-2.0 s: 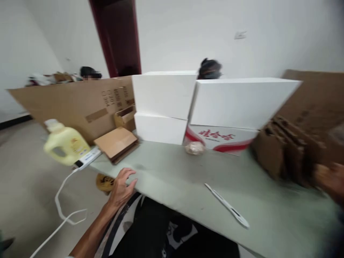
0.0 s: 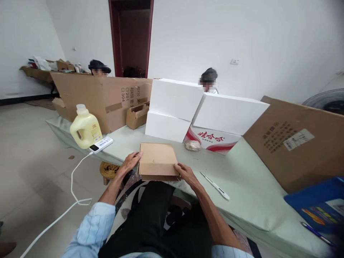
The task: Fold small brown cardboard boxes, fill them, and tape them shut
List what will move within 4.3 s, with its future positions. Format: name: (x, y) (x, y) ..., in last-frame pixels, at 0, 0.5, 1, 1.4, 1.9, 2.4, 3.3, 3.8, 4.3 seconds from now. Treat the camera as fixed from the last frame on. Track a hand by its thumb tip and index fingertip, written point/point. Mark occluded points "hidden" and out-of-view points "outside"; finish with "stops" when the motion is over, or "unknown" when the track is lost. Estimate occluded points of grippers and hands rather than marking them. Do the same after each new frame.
small brown cardboard box: (158, 161) (170, 163) (170, 168) (170, 170) (168, 172) (168, 173) stops
left hand: (142, 153)/(142, 155) (151, 167)/(150, 145) (157, 170)/(156, 155) (154, 175)/(158, 154) (153, 179)/(157, 160) (154, 183)/(157, 157) stops
right hand: (175, 164)/(174, 166) (182, 182)/(187, 171) (188, 187)/(193, 173) (189, 170)/(187, 165) (177, 169)/(175, 169) (179, 169)/(179, 168) (180, 171)/(175, 160) (187, 167)/(182, 159) (180, 171)/(178, 163)

